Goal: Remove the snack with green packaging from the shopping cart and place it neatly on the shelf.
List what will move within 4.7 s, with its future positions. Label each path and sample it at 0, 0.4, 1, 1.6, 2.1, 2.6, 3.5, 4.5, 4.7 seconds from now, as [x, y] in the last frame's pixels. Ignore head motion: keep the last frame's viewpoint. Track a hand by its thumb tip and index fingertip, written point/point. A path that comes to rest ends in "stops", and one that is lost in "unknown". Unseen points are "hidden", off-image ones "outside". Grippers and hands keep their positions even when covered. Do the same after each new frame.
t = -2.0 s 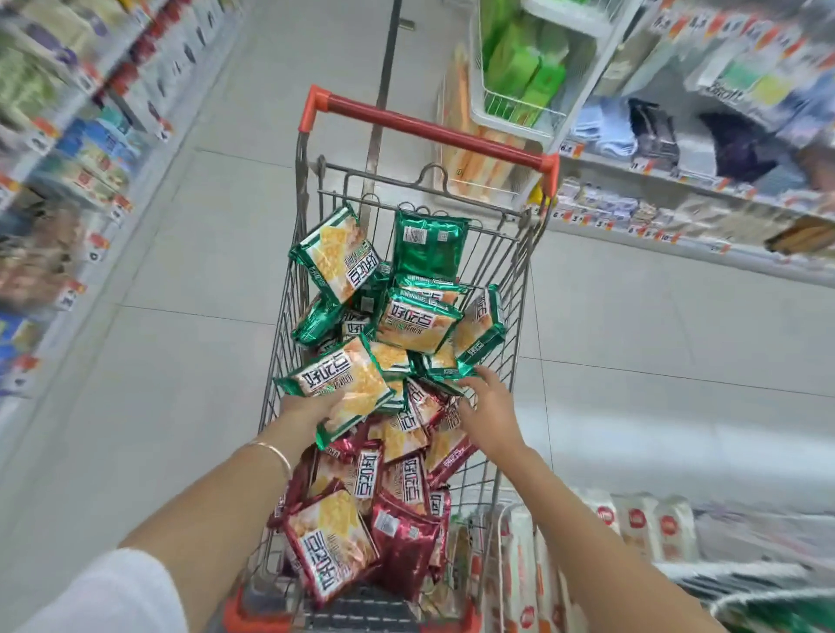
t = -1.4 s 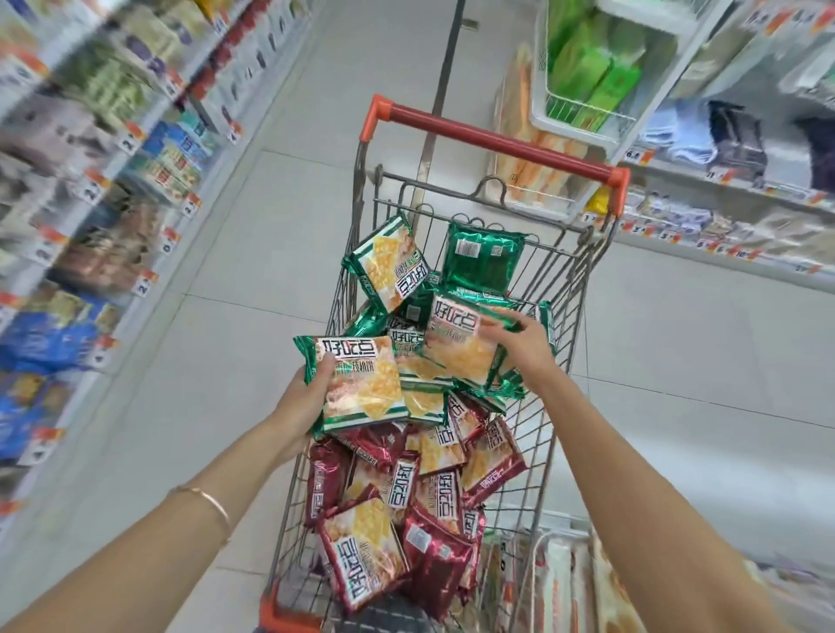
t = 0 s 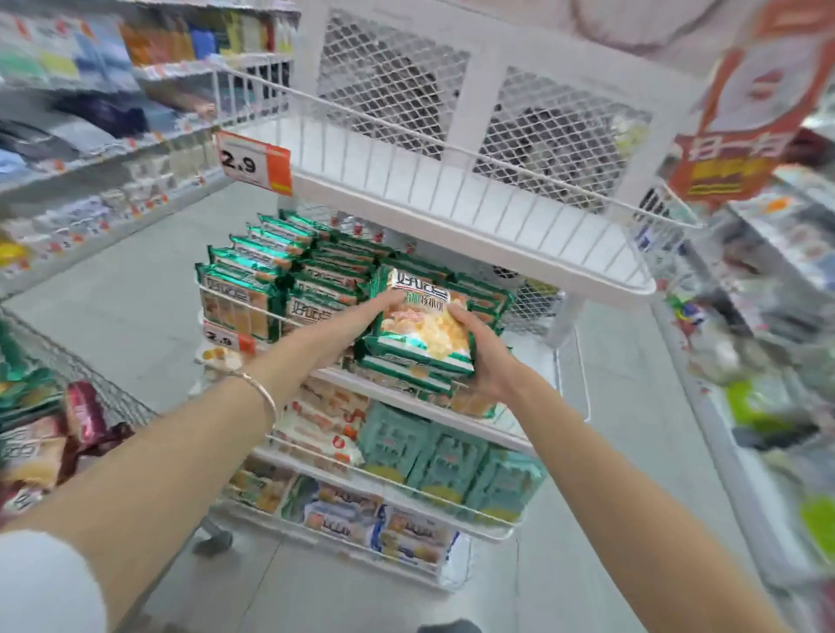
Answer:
green biscuit packet: [416, 342] [541, 350] [548, 335] [538, 332] [541, 319] stops
green biscuit packet: [421, 320] [548, 331] [542, 352] [529, 347] stops
left hand: [415, 280]/[400, 304] [565, 308]/[531, 318] [532, 371]/[522, 314] [519, 357]/[531, 299] [529, 365]/[532, 308] [525, 337]/[519, 291] [146, 480]/[77, 472] outside outside
right hand: [443, 311]/[425, 333] [566, 325]/[552, 331] [554, 363]/[561, 330] [541, 353]/[535, 309] [573, 364]/[537, 351] [570, 356]/[545, 343] [229, 424]/[221, 404] [27, 410]/[33, 409] [16, 404]/[21, 407]

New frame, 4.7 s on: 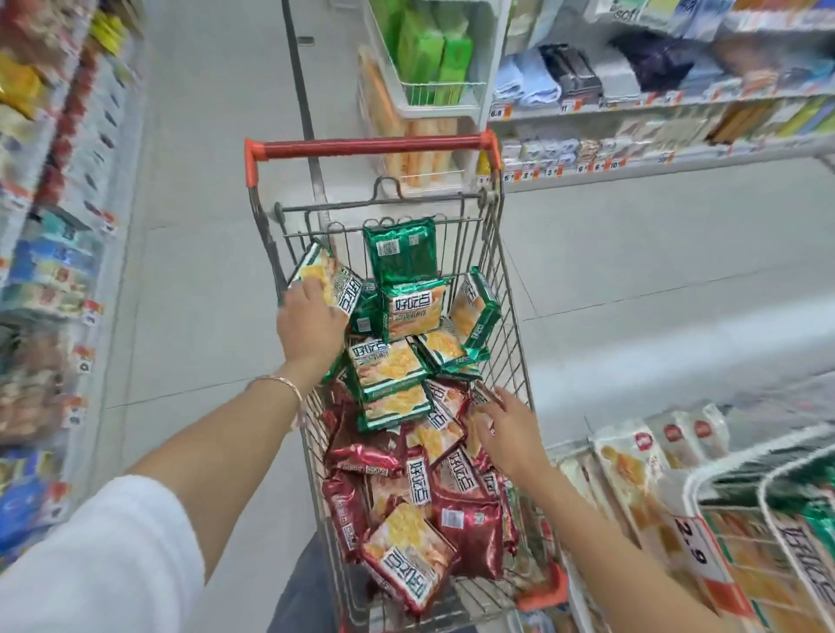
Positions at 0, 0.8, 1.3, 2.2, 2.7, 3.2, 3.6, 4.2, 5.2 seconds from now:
green biscuit packet: [326, 283] [344, 303] [345, 301] [544, 492] outside hidden outside outside outside
green biscuit packet: [475, 308] [472, 307] [478, 320] [558, 483] outside hidden outside outside outside
left hand: [332, 309]/[318, 290] [335, 276]/[329, 280] [315, 312]/[332, 302] [579, 481]/[513, 415] unknown
right hand: [479, 418]/[475, 412] [476, 305]/[499, 297] [499, 297]/[519, 293] [601, 476]/[560, 475] outside unknown

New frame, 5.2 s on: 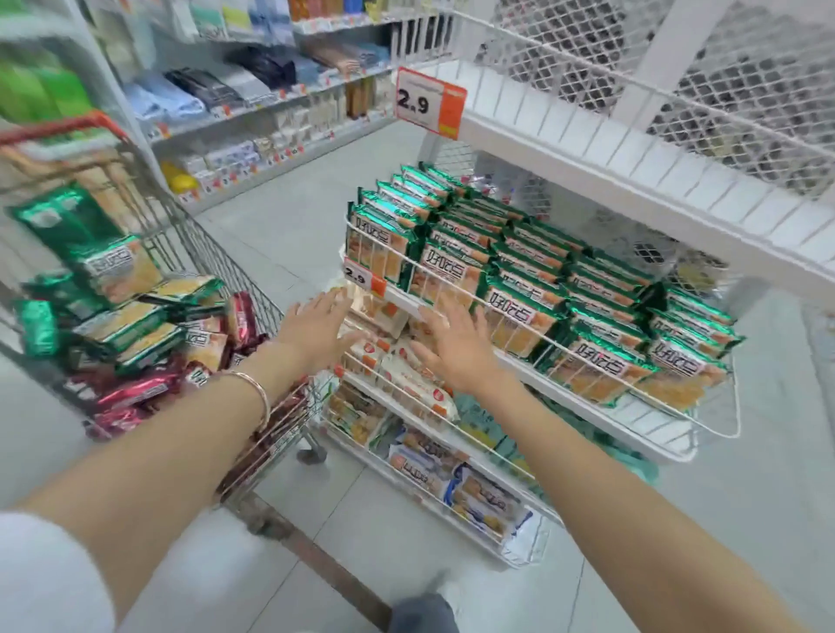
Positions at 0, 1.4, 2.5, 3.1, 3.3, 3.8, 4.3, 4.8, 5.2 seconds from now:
green biscuit packet: [120, 322] [121, 318] [63, 343] [227, 299] [343, 301] [657, 358] [700, 362] [692, 372] [674, 371]
green biscuit packet: [120, 269] [120, 269] [133, 268] [232, 277] [351, 280] [681, 342] [694, 377] [684, 389] [663, 397]
left hand: [362, 332]/[351, 296] [118, 323]/[100, 337] [15, 325]/[30, 347] [212, 262]/[213, 298] [344, 268]/[333, 292] [722, 301]/[633, 317] [695, 372]/[663, 317] [675, 399]/[693, 340] [664, 376]/[668, 344]
right hand: [412, 341]/[421, 305] [200, 295]/[188, 287] [127, 243]/[137, 261] [239, 245]/[232, 278] [362, 261]/[354, 283] [703, 336]/[679, 347] [718, 374]/[748, 361] [694, 413]/[730, 366] [660, 384]/[668, 362]

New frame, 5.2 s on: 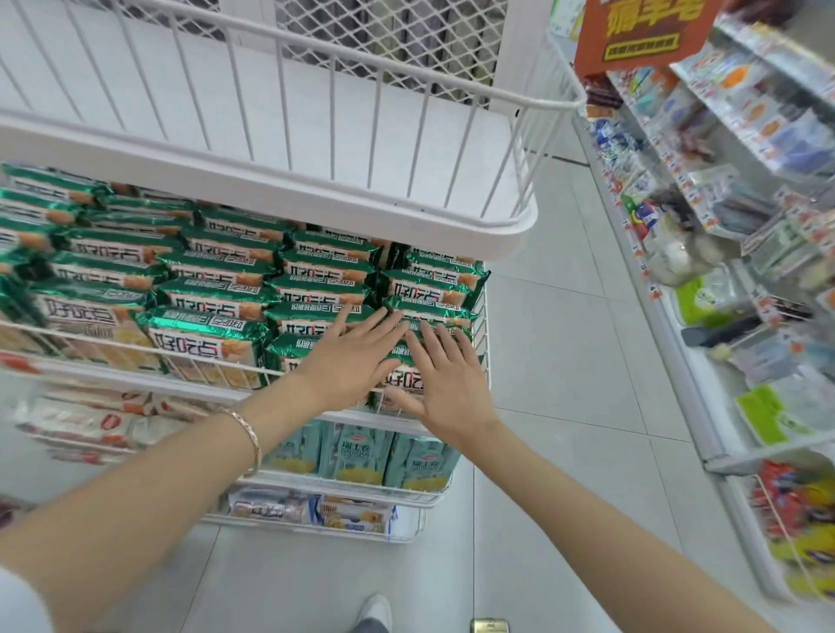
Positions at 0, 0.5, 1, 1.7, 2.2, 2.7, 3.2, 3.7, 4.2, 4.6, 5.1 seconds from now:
left hand: [401, 361]/[407, 317] [412, 363]/[415, 317] [410, 361]/[404, 312] [401, 312]/[379, 276] [401, 315]/[383, 278] [405, 317]/[383, 278] [401, 347]/[372, 294] [308, 354]/[301, 316] outside outside outside
right hand: [392, 378]/[415, 335] [418, 362]/[429, 332] [428, 343]/[451, 316] [428, 287]/[459, 267] [437, 267]/[471, 245] [439, 278]/[465, 254] [419, 348]/[439, 299] [364, 375]/[360, 327] outside outside outside

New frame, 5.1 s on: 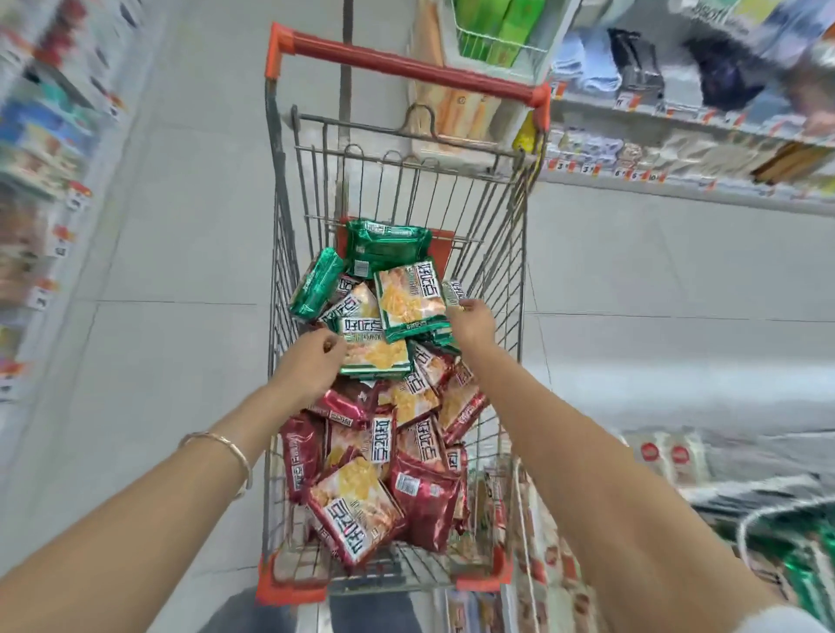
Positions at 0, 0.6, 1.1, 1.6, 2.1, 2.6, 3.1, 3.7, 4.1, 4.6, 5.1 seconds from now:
green biscuit packet: [411, 299] [379, 360] [356, 336] [383, 350] [606, 599] outside outside outside stops
green biscuit packet: [451, 308] [451, 308] [444, 311] [423, 321] [664, 516] outside outside outside outside stops
left hand: [344, 339]/[342, 342] [378, 323]/[354, 342] [338, 299]/[326, 329] [365, 266]/[365, 301] [591, 608]/[586, 522] outside outside outside [547, 442]/[560, 392] [357, 386]/[361, 356] [343, 364]/[332, 368]
right hand: [449, 309]/[462, 307] [414, 345]/[408, 336] [434, 333]/[435, 335] [442, 373]/[447, 378] [683, 560]/[624, 505] outside outside outside [628, 576]/[697, 552] [427, 445]/[453, 404] [397, 353]/[414, 361]

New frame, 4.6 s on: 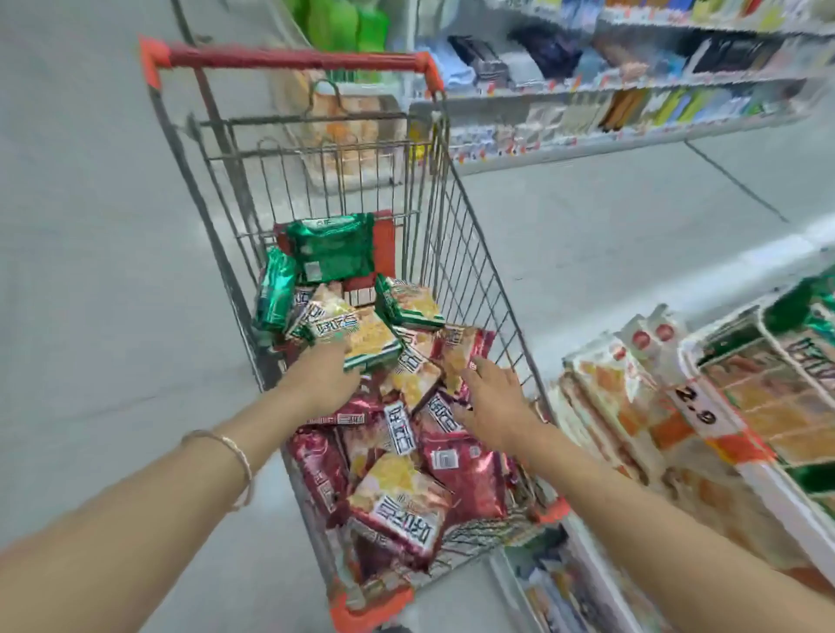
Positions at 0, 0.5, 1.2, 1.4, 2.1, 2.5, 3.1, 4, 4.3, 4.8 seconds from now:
green biscuit packet: [356, 338] [351, 338] [338, 345] [341, 350] [368, 352] [410, 342] outside outside outside outside
green biscuit packet: [410, 303] [410, 303] [405, 295] [403, 296] [397, 330] [434, 327] outside outside outside outside
left hand: [358, 370]/[348, 344] [332, 362]/[320, 373] [321, 314]/[299, 339] [303, 310]/[301, 338] [382, 304]/[355, 333] [419, 313]/[367, 300] outside outside outside outside
right hand: [450, 403]/[459, 354] [381, 339]/[399, 344] [400, 327]/[408, 305] [395, 327]/[404, 306] [412, 367]/[395, 349] [450, 312]/[451, 331] outside outside outside outside

